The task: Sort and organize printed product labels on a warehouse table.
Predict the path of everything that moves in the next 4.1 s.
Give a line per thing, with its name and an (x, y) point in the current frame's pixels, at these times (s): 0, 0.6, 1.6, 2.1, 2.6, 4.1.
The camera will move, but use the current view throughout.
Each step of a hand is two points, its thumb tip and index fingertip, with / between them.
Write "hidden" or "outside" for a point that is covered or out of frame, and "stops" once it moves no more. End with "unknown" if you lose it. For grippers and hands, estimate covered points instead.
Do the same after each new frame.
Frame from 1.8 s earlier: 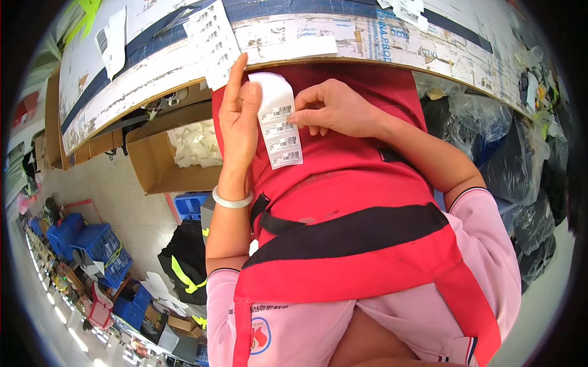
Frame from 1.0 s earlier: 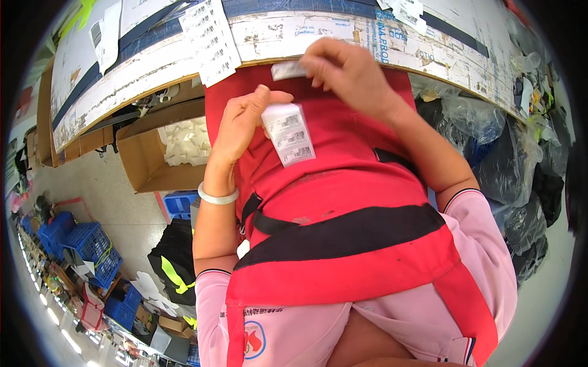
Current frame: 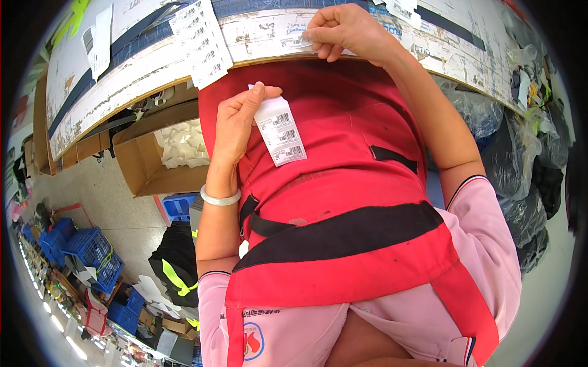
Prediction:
white label backing strip: (277, 127) (279, 126) (272, 112) (279, 126) (278, 125) (277, 121)
small barcode label: (277, 121) (278, 120) (266, 101) (294, 48) (295, 42) (371, 2)
small barcode label: (283, 138) (284, 137) (279, 118) (284, 138) (284, 135) (283, 133)
small barcode label: (288, 153) (290, 153) (284, 131) (290, 156) (289, 153) (290, 149)
left hand: (258, 85)/(278, 92) (257, 86)/(276, 86) (275, 110)/(278, 96) (257, 91)/(281, 106) (264, 93)/(283, 103) (266, 105)/(278, 96)
right hand: (309, 31)/(313, 38) (319, 30)/(323, 38) (289, 105)/(289, 108) (307, 45)/(307, 49) (307, 31)/(312, 39) (386, 6)/(383, 8)

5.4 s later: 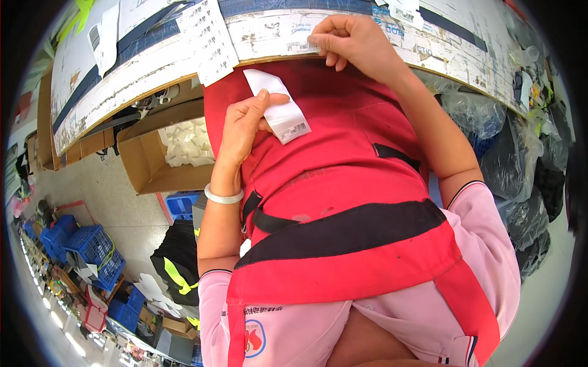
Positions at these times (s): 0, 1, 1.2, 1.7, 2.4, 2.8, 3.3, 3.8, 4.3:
white label backing strip: (279, 106) (280, 107) (280, 108) (279, 108) (280, 106) (279, 107) (277, 103) (268, 89) (271, 102)
small barcode label: (300, 46) (298, 42) (298, 43) (350, 11) hidden hidden hidden hidden hidden
small barcode label: (294, 131) (293, 132) (293, 131) (291, 132) (291, 131) (290, 130) (291, 124) (285, 96) (303, 47)
left hand: (262, 90)/(284, 99) (270, 98)/(286, 101) (271, 99)/(285, 102) (269, 100)/(283, 101) (270, 94)/(284, 98) (269, 96)/(283, 98) (265, 92)/(279, 92) (279, 105)/(282, 105) (249, 91)/(274, 101)
right hand: (314, 39)/(313, 41) (309, 30)/(313, 38) (309, 31)/(313, 38) (369, 5)/(367, 12) (361, 24)/(353, 17) (339, 26)/(329, 26) (318, 98)/(320, 94) (305, 91)/(303, 86) (319, 42)/(318, 45)

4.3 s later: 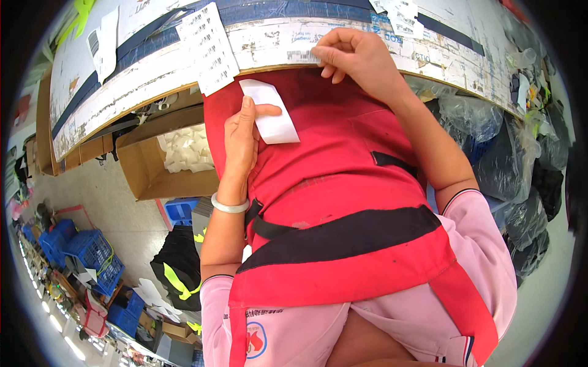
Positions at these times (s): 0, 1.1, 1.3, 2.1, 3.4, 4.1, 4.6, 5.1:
strip of barcode labels: (210, 49) (210, 49) (210, 49) (210, 49) (203, 52) (235, 101) (254, 132) (259, 133)
small barcode label: (302, 56) (300, 52) (300, 52) (384, 11) hidden hidden hidden hidden
small barcode label: hidden hidden hidden hidden (199, 17) (228, 60) (248, 98) (256, 102)
small barcode label: hidden hidden hidden hidden (203, 28) (234, 77) hidden hidden
left hand: (248, 100)/(273, 109) (262, 101)/(278, 106) (262, 101)/(278, 106) (262, 106)/(271, 105) (206, 57)/(191, 49) (236, 108)/(213, 81) (265, 103)/(267, 99) (268, 102)/(270, 100)

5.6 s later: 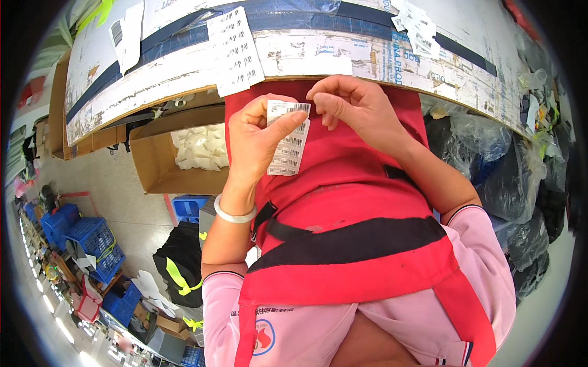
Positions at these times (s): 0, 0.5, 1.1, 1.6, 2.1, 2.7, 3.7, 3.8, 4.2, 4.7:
strip of barcode labels: (288, 138) (293, 129) (293, 130) (293, 132) (294, 134) (293, 132) (298, 153) stops
small barcode label: (288, 108) (327, 59) (323, 63) (324, 63) (323, 64) (373, 43) (316, 103) (312, 102) (320, 94) (317, 97)
left hand: (301, 114)/(295, 105) (291, 105)/(298, 101) (287, 105)/(295, 102) (288, 106)/(297, 105) (288, 107)/(296, 104) (286, 106)/(293, 103) (307, 116)/(309, 117) (302, 112)/(307, 116) (309, 111)/(312, 116) (295, 111)/(304, 118)
right hand: (320, 97)/(313, 102) (346, 53)/(343, 59) (335, 59)/(337, 62) (335, 58)/(338, 62) (334, 59)/(337, 63) (391, 40)/(388, 46) (355, 75)/(347, 69) (357, 72)/(350, 60) (339, 81)/(334, 86) (334, 89)/(330, 100)

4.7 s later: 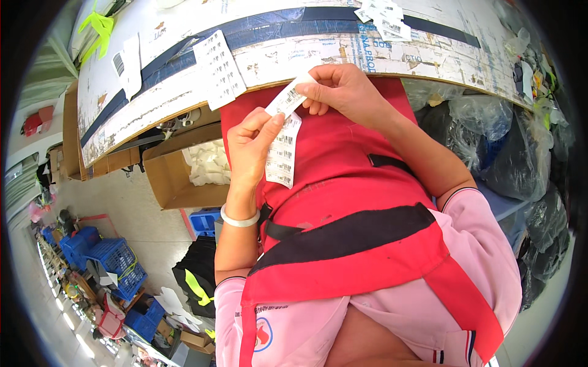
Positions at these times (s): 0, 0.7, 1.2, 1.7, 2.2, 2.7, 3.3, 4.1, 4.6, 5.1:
strip of barcode labels: (282, 150) (293, 152) (290, 149) (290, 146) (291, 147) (283, 145) (287, 140) (279, 134) (293, 130) (289, 140)
small barcode label: (290, 98) (309, 97) (306, 92) (305, 93) (304, 95) (378, 36) (380, 34) (394, 34) hidden hidden
small barcode label: hidden hidden hidden hidden hidden (284, 126) (288, 121) (277, 114) (291, 113) (281, 124)
left hand: (273, 114)/(283, 118) (297, 116)/(300, 117) (291, 115)/(295, 117) (289, 113)/(293, 113) (289, 114)/(295, 114) (276, 120)/(283, 117) (281, 120)/(286, 114) (275, 120)/(272, 106) (283, 113)/(276, 87) (271, 112)/(273, 92)
right hand: (301, 87)/(302, 98) (319, 82)/(316, 94) (318, 82)/(316, 91) (314, 86)/(314, 96) (314, 86)/(314, 96) (388, 35)/(385, 43) (398, 39)/(395, 41) (365, 57)/(360, 59) (303, 122)/(308, 124) (294, 126)/(298, 126)

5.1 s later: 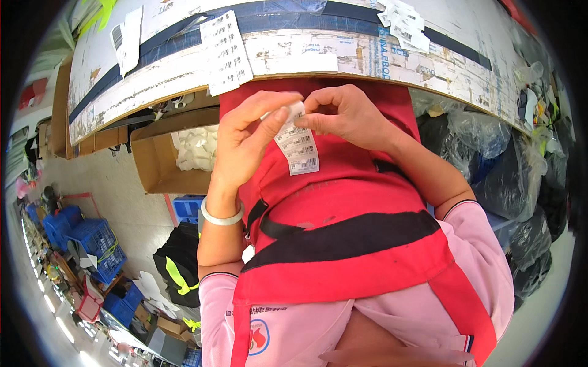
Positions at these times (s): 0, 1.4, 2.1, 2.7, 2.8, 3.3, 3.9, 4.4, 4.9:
strip of barcode labels: (296, 139) (304, 143) (310, 140) (309, 141) (309, 141) (310, 142) (308, 142) (301, 143) (296, 143)
small barcode label: (289, 120) (294, 118) (297, 111) (315, 60) (312, 59) (311, 62) (308, 63) (362, 62) (409, 55)
left hand: (282, 106)/(285, 85) (300, 126)/(304, 114) (298, 117)/(304, 122) (287, 101)/(300, 114) (287, 101)/(300, 114) (287, 101)/(301, 114) (286, 100)/(300, 113) (280, 102)/(294, 112) (280, 102)/(291, 112)
right hand: (303, 124)/(305, 124) (309, 111)/(310, 108) (311, 99)/(313, 98) (326, 53)/(328, 56) (322, 53)/(324, 56) (319, 55)/(322, 58) (315, 56)/(319, 60) (375, 58)/(372, 61) (420, 54)/(418, 57)

